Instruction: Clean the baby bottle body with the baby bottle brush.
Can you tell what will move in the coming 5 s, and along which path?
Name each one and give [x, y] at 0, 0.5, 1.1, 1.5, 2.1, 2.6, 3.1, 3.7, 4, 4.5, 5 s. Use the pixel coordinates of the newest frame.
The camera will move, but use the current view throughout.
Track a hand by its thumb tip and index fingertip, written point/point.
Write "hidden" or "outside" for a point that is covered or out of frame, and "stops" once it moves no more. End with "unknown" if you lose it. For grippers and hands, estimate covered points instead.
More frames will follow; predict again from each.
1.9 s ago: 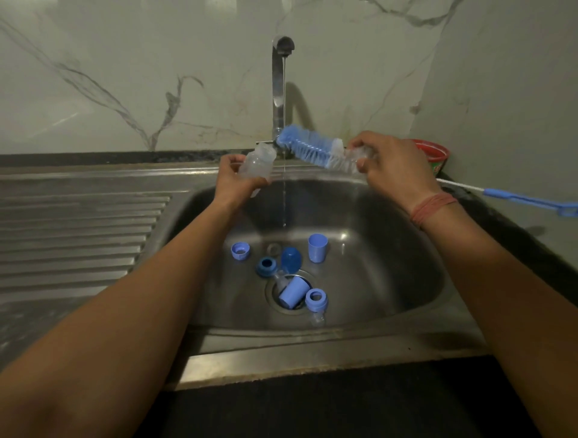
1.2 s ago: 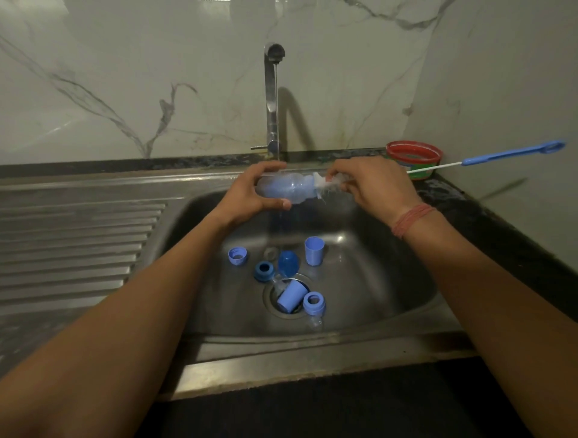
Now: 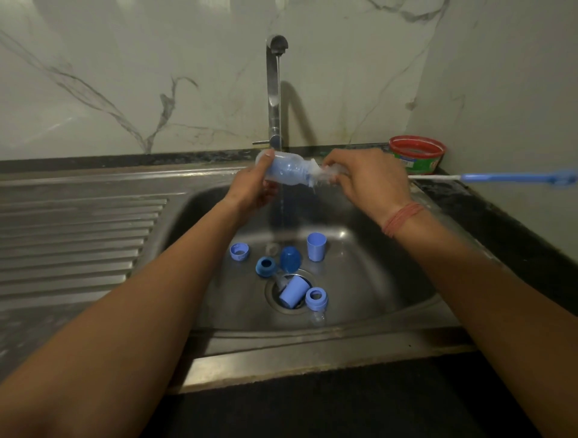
clear plastic baby bottle: [285, 168] [286, 166] [283, 166] [282, 166] [278, 168] [254, 161] [249, 165] [268, 189] [259, 172] [289, 178] [300, 178]
blue and white bottle brush: [313, 172] [315, 168] [312, 174] [311, 171] [310, 176] [309, 177] [310, 171] [315, 166] [299, 172] [307, 157] [313, 153]
left hand: [271, 152]/[279, 170] [270, 150]/[279, 170] [269, 154]/[277, 166] [268, 148]/[276, 164] [262, 143]/[278, 157] [238, 141]/[253, 149] [235, 146]/[244, 154] [273, 161]/[260, 164] [247, 129]/[260, 149] [277, 151]/[303, 154] [285, 147]/[310, 155]
right hand: [333, 172]/[325, 164] [336, 167]/[325, 155] [332, 171]/[323, 162] [330, 171]/[325, 160] [328, 173]/[320, 162] [335, 179]/[325, 177] [333, 159]/[328, 152] [336, 173]/[330, 158] [315, 185]/[310, 167] [323, 172]/[321, 152] [328, 166]/[327, 148]

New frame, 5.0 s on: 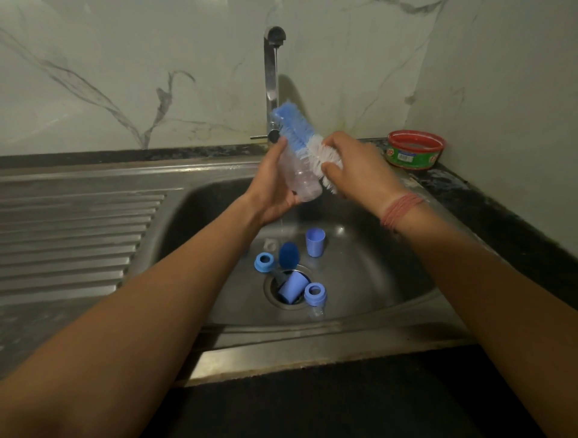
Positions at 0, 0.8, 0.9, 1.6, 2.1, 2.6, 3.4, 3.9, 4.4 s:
clear plastic baby bottle: [298, 172] [291, 169] [267, 163] [259, 159] [286, 162] [299, 166] [272, 172] [274, 171] [289, 158]
blue and white bottle brush: [312, 147] [308, 146] [291, 158] [286, 160] [310, 143] [317, 150] [292, 158] [293, 158] [311, 147]
left hand: [283, 142]/[308, 150] [273, 138]/[295, 146] [255, 134]/[273, 144] [241, 128]/[265, 139] [272, 134]/[291, 146] [283, 137]/[306, 151] [263, 132]/[274, 146] [262, 143]/[271, 149] [297, 145]/[298, 151]
right hand: [327, 160]/[325, 142] [324, 164]/[322, 143] [312, 173]/[308, 151] [307, 175]/[303, 153] [339, 156]/[331, 138] [337, 164]/[331, 145] [319, 175]/[307, 158] [317, 176]/[308, 158] [326, 167]/[320, 146]

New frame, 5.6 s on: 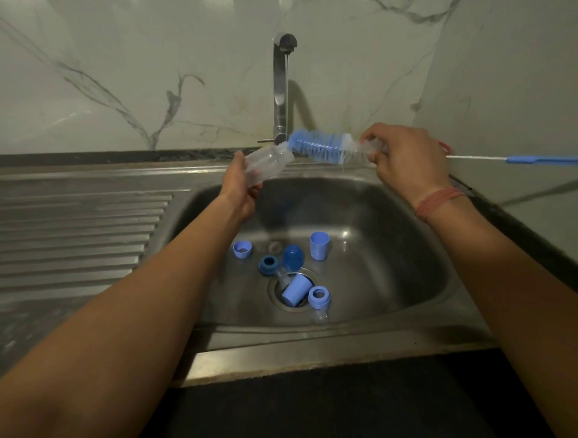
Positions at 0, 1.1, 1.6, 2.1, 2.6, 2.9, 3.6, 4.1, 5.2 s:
clear plastic baby bottle: [266, 163] [281, 157] [260, 162] [232, 170] [284, 183] [271, 168] [282, 176] [282, 179] [290, 195]
blue and white bottle brush: [341, 149] [313, 174] [312, 177] [339, 159] [356, 149] [348, 151] [345, 150] [344, 150] [347, 147]
left hand: [241, 154]/[260, 164] [263, 141]/[272, 135] [241, 141]/[256, 147] [209, 148]/[215, 154] [273, 174]/[266, 176] [271, 168]/[273, 173] [287, 194]/[270, 169] [293, 194]/[272, 172] [285, 212]/[279, 181]
right hand: [376, 152]/[365, 137] [334, 180]/[325, 172] [335, 178]/[330, 171] [365, 152]/[358, 140] [380, 149]/[379, 136] [371, 155]/[371, 143] [368, 155]/[369, 143] [367, 155]/[367, 144] [371, 151]/[371, 139]

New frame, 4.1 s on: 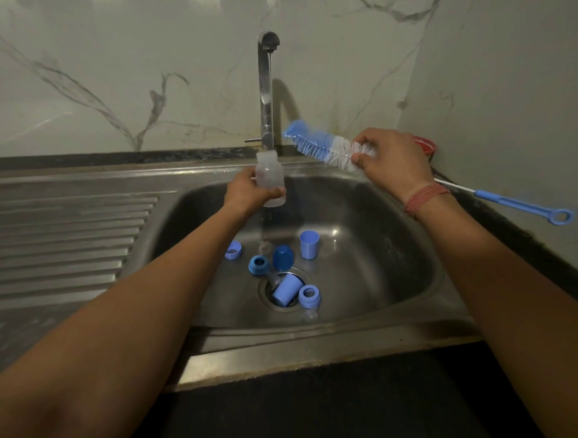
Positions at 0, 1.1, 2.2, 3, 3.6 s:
clear plastic baby bottle: [270, 179] [279, 194] [275, 180] [275, 180] [274, 201]
left hand: [281, 193]/[260, 172] [274, 212]/[267, 181] [286, 190]/[266, 175] [286, 188]/[265, 175] [262, 205]/[275, 176]

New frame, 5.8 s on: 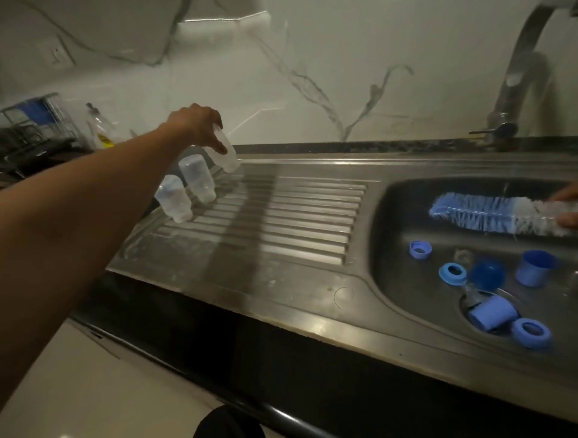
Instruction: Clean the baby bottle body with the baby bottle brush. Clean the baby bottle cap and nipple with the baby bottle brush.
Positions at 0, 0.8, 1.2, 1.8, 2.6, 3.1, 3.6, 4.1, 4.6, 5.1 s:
blue and white bottle brush: hidden hidden hidden hidden outside outside outside [577, 171] [577, 174] [561, 176]
clear baby bottle nipple: [463, 257] [463, 257] [463, 257] [463, 257] hidden hidden [514, 185] [534, 178] [535, 177] [508, 170]

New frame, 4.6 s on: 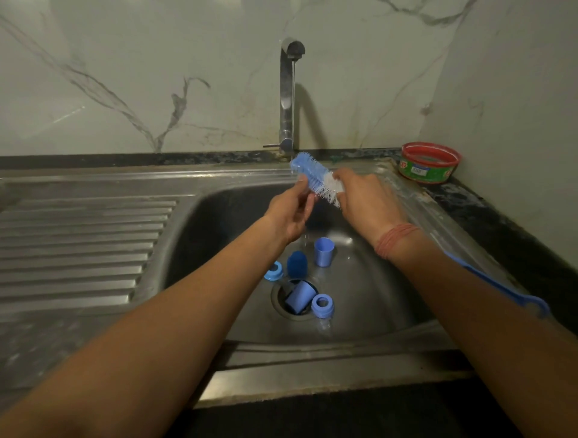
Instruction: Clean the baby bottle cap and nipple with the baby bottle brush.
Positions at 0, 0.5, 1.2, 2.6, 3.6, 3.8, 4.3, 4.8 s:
blue and white bottle brush: [322, 181] [312, 183] [320, 179] [301, 188] [318, 169] [317, 172] [323, 185] [322, 177]
clear baby bottle nipple: [303, 183] [286, 179] [299, 181] [266, 174] [270, 163] [268, 167] [278, 164] [274, 168]
left hand: [306, 179]/[315, 184] [288, 173]/[296, 176] [307, 182]/[310, 181] [269, 165]/[263, 167] [267, 160]/[278, 161] [265, 159]/[275, 170] [274, 163]/[281, 156] [270, 163]/[279, 170]
right hand: [343, 191]/[338, 171] [336, 194]/[326, 176] [342, 187]/[335, 172] [323, 199]/[311, 180] [347, 174]/[327, 160] [345, 179]/[325, 168] [346, 193]/[334, 178] [349, 179]/[334, 164]

